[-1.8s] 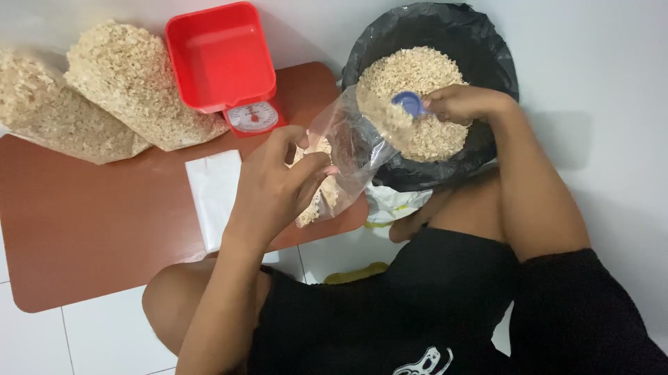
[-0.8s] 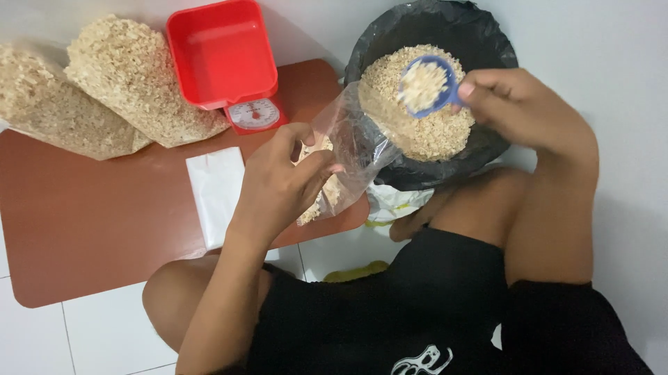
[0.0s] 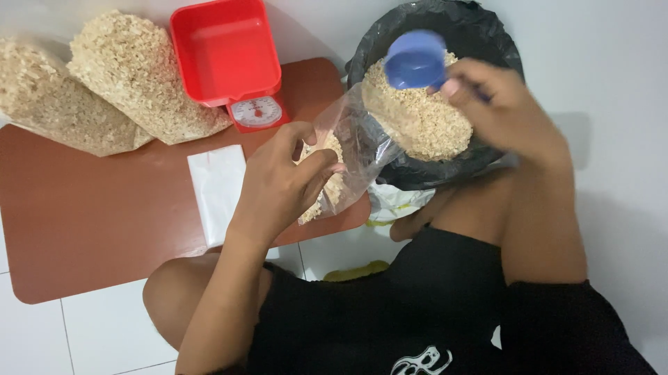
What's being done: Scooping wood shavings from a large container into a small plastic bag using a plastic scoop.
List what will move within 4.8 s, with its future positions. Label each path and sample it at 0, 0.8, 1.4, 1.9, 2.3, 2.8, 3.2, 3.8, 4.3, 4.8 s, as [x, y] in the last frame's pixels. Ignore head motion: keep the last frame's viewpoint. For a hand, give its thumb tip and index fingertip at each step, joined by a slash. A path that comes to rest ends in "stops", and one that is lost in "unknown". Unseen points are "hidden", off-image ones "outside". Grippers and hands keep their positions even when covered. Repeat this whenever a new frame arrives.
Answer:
blue plastic scoop: [420, 63] [418, 91] [422, 95] [421, 86] [442, 73] [369, 120] [424, 59] [426, 80] [417, 101] [423, 92]
right hand: [448, 90]/[438, 89] [445, 104]/[431, 105] [459, 112]/[453, 110] [445, 85]/[435, 101] [481, 80]/[468, 96] [404, 141]/[400, 122] [458, 79]/[447, 78] [450, 93]/[452, 95] [432, 107]/[431, 116] [444, 90]/[450, 106]

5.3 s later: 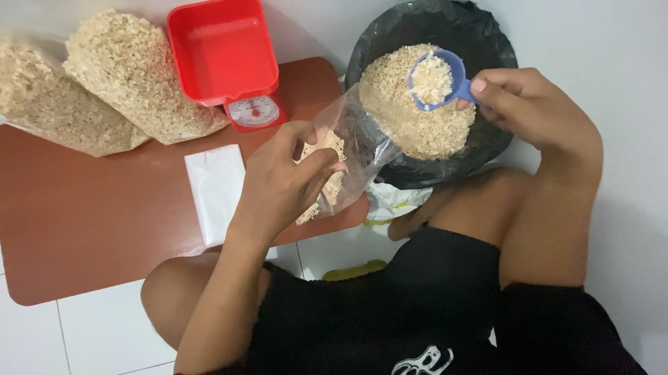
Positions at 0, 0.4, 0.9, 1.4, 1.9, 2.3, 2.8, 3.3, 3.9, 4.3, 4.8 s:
blue plastic scoop: [440, 80] [368, 120] [445, 36] [425, 72] [413, 99] [419, 83] [439, 79] [372, 108] [397, 120] [415, 86] [414, 93]
right hand: [476, 86]/[472, 112] [398, 139]/[394, 121] [483, 51]/[476, 61] [446, 87]/[448, 81] [436, 104]/[427, 109] [441, 87]/[432, 93] [473, 84]/[466, 101] [405, 122]/[402, 110] [426, 123]/[418, 125] [434, 101]/[435, 99] [434, 94]/[430, 110]

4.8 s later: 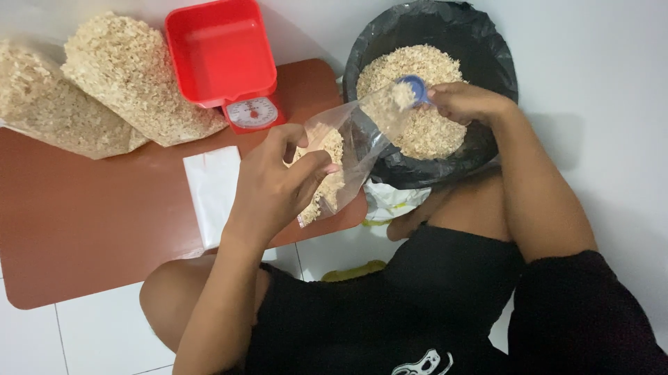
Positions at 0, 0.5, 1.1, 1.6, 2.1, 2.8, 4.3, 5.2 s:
blue plastic scoop: [411, 93] [420, 84] [378, 111] [435, 43] [420, 88] [417, 103] [407, 92] [398, 110]
right hand: [430, 93]/[427, 110] [443, 84]/[435, 102] [411, 125]/[407, 116] [457, 77]/[448, 79] [447, 101]/[442, 103] [438, 110]/[433, 118] [439, 114]/[430, 99] [415, 120]/[410, 121]

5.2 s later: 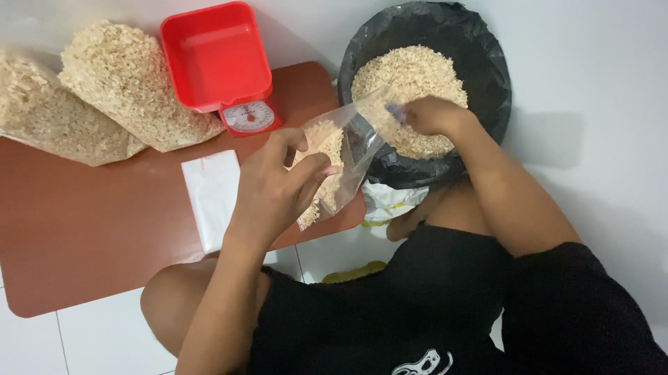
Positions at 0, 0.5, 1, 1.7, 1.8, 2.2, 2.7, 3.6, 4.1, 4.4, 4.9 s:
blue plastic scoop: [396, 111] [417, 100] [426, 89] [366, 124] [370, 116] [464, 45] [417, 87] [410, 99] [404, 103] [363, 127] [452, 81]
right hand: [413, 120]/[408, 122] [437, 100]/[435, 112] [457, 94]/[449, 105] [395, 136]/[392, 119] [400, 132]/[397, 110] [495, 60]/[488, 66] [438, 99]/[440, 98] [432, 96]/[430, 113] [441, 106]/[435, 121] [391, 136]/[388, 120] [485, 89]/[485, 88]

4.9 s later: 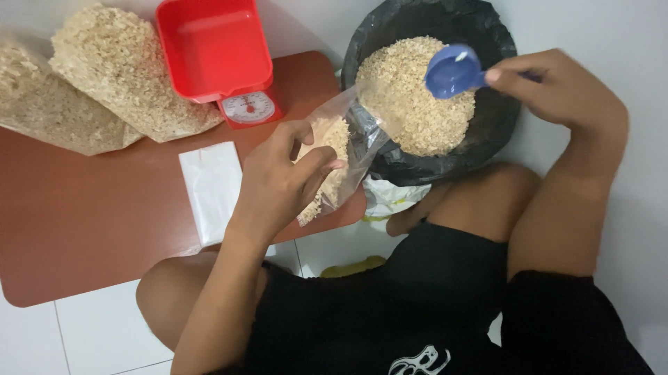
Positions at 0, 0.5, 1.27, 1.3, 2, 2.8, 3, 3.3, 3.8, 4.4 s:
blue plastic scoop: [456, 72] [416, 79] [419, 97] [418, 94] [429, 84] [367, 111] [418, 105] [442, 100] [429, 127] [429, 127]
left hand: [334, 159]/[324, 156] [335, 156]/[325, 153] [334, 157]/[324, 155] [335, 158]/[325, 154] [331, 160]/[325, 158] [339, 162]/[329, 158] [336, 162]/[329, 157] [336, 159]/[327, 157] [344, 160]/[334, 158] [275, 105]/[262, 117]
right hand: [490, 80]/[490, 80] [438, 85]/[432, 84] [440, 93]/[449, 107] [439, 93]/[447, 108] [466, 81]/[471, 110] [405, 124]/[405, 98] [460, 116]/[464, 106] [468, 99]/[472, 96] [395, 158]/[381, 153] [425, 150]/[410, 151]

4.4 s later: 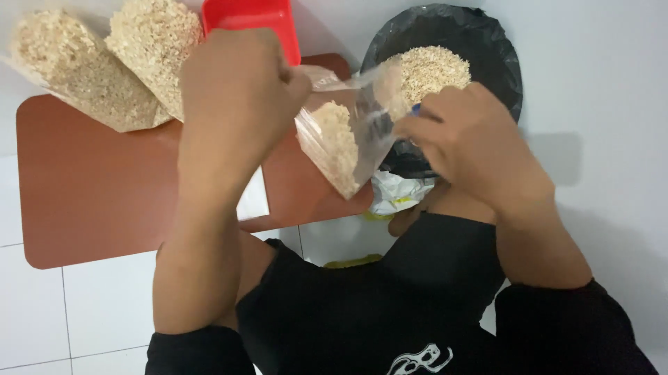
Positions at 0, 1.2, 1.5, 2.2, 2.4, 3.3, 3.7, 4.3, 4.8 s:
small clear plastic bag of shavings: [342, 130] [328, 107] [316, 93] [300, 103] [298, 103] [303, 104] [300, 103] [297, 127] [325, 131]
left hand: [283, 72]/[270, 82] [294, 102]/[293, 97] [273, 103]/[277, 99] [247, 122]/[251, 112] [269, 114]/[257, 96] [259, 101]/[257, 110] [250, 103]/[255, 93] [248, 86]/[262, 102] [304, 94]/[290, 84]
right hand: [420, 131]/[406, 131] [355, 143]/[376, 121] [369, 92]/[379, 103] [356, 87]/[357, 85] [347, 89]/[349, 88] [349, 86]/[347, 95] [355, 79]/[357, 91] [356, 193]/[353, 186] [366, 121]/[359, 124]

